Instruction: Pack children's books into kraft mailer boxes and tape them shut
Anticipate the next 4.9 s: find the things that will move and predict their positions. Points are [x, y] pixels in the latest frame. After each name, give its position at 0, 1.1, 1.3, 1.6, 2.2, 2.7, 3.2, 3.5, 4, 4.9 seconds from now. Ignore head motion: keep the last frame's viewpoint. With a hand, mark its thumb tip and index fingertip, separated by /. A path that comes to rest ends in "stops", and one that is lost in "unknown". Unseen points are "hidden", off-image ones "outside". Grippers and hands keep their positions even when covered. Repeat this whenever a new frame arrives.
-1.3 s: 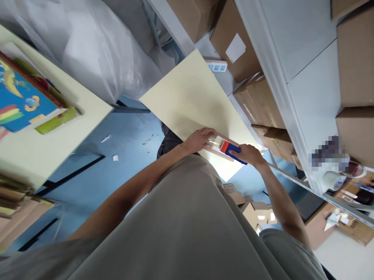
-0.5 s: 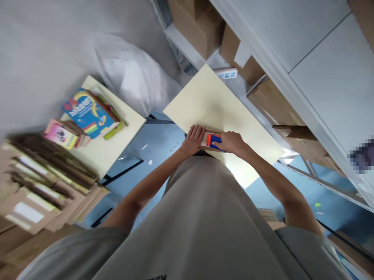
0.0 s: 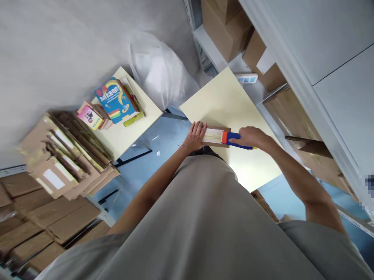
kraft mailer box with white labels: [212, 136] [212, 135] [210, 134] [209, 133] [212, 104] stops
orange and blue tape dispenser: [233, 139] [240, 129] [240, 130] [236, 128] [230, 125] [227, 145] [221, 157] [222, 161] [248, 147] [249, 141]
left hand: [204, 141]/[206, 123] [211, 144]/[206, 122] [204, 132]/[193, 117] [197, 129]/[193, 133] [193, 115]/[191, 105] [213, 140]/[217, 135] [208, 153]/[208, 154] [206, 154]/[207, 156] [205, 130]/[206, 130] [211, 119]/[208, 118]
right hand: [230, 141]/[240, 140] [237, 131]/[242, 135] [238, 128]/[238, 135] [234, 126]/[236, 132] [227, 126]/[232, 126] [221, 150]/[226, 144] [217, 163]/[221, 153] [220, 168]/[227, 160] [245, 151]/[254, 147] [245, 144]/[256, 142]

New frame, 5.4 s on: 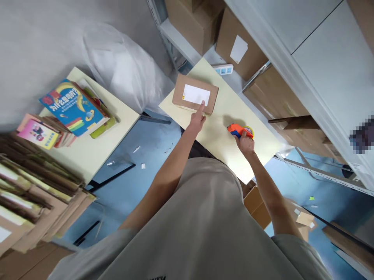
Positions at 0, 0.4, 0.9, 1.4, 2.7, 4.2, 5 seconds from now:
kraft mailer box with white labels: [199, 97] [202, 98] [206, 98] [207, 101] [198, 116] [195, 116] [200, 112]
orange and blue tape dispenser: [240, 131] [231, 134] [220, 135] [231, 137] [213, 136] [218, 128] [233, 113]
right hand: [235, 136]/[245, 131] [227, 138]/[235, 134] [217, 141]/[224, 133] [227, 142]/[234, 135] [216, 142]/[220, 135] [219, 134]/[223, 127] [239, 117]/[241, 118]

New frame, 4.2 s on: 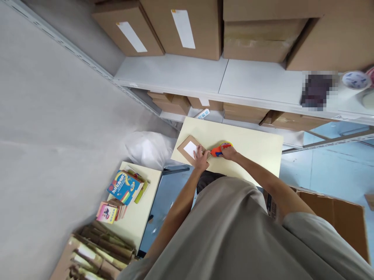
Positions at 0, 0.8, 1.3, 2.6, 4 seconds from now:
kraft mailer box with white labels: [192, 151] [187, 147] [187, 147] [235, 144] [257, 224]
orange and blue tape dispenser: [220, 150] [220, 135] [250, 79] [252, 80] hidden
left hand: [205, 164]/[209, 153] [214, 149]/[211, 136] [239, 104]/[243, 76] [218, 145]/[217, 147] [238, 216]/[236, 214]
right hand: [220, 154]/[221, 148] [219, 135]/[224, 135] [241, 84]/[248, 79] [251, 150]/[249, 147] unknown

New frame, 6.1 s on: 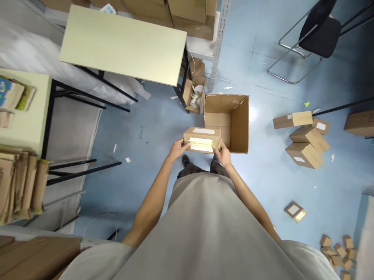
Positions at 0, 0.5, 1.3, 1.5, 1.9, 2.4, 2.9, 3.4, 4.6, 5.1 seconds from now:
kraft mailer box with white labels: [202, 139] [217, 135] [203, 124] [209, 118] [219, 95] [214, 82] hidden hidden hidden hidden
left hand: [191, 144]/[189, 142] [205, 139]/[203, 138] [191, 126]/[190, 126] [195, 118]/[194, 118] [211, 84]/[213, 79] [193, 74]/[197, 66] [126, 83]/[129, 76] outside/[3, 88] outside outside
right hand: [216, 144]/[220, 137] [229, 137]/[229, 133] [212, 126]/[215, 125] [218, 118]/[219, 121] [221, 101]/[221, 107] [210, 92]/[211, 94] [146, 63]/[152, 70] outside/[11, 59] outside outside

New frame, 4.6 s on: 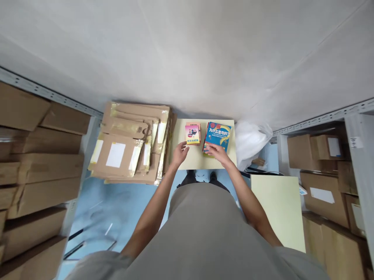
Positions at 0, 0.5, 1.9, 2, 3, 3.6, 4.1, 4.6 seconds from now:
small pink and yellow children's book: [192, 133] [192, 134] [317, 229] [322, 236] [356, 260] [364, 260] [370, 275] outside
left hand: [189, 147]/[187, 142] [200, 145]/[198, 128] [324, 230]/[308, 220] [329, 237]/[313, 226] [362, 267]/[367, 255] outside/[365, 268] outside outside
right hand: [205, 146]/[205, 147] [198, 141]/[199, 144] [343, 249]/[327, 236] [351, 258]/[334, 243] outside/[360, 273] outside/[370, 273] outside outside

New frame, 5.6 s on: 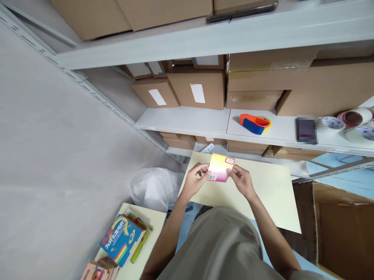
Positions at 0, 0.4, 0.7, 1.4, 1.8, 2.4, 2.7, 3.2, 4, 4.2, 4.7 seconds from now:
small pink and yellow children's book: [220, 168] [217, 172] [220, 165] [227, 166] [220, 169] [205, 182] [203, 169] [198, 164] stops
white foam wrapping sheet: hidden hidden hidden hidden hidden hidden hidden hidden [161, 196] [161, 196] [173, 186]
left hand: [210, 171]/[211, 167] [202, 174]/[207, 180] [209, 171]/[205, 171] [218, 164]/[217, 167] [213, 169]/[214, 171] [196, 180]/[194, 178] [194, 174]/[195, 173] [179, 179]/[180, 175] [160, 191]/[162, 191] [160, 185]/[161, 187] [163, 175]/[160, 168]
right hand: [228, 169]/[224, 170] [229, 174]/[221, 177] [231, 171]/[232, 165] [235, 165]/[236, 170] [228, 167]/[231, 162] [210, 180]/[210, 182] [202, 171]/[204, 174] [191, 176]/[196, 177] [161, 192]/[165, 191] [157, 195]/[162, 188] [179, 180]/[181, 181]

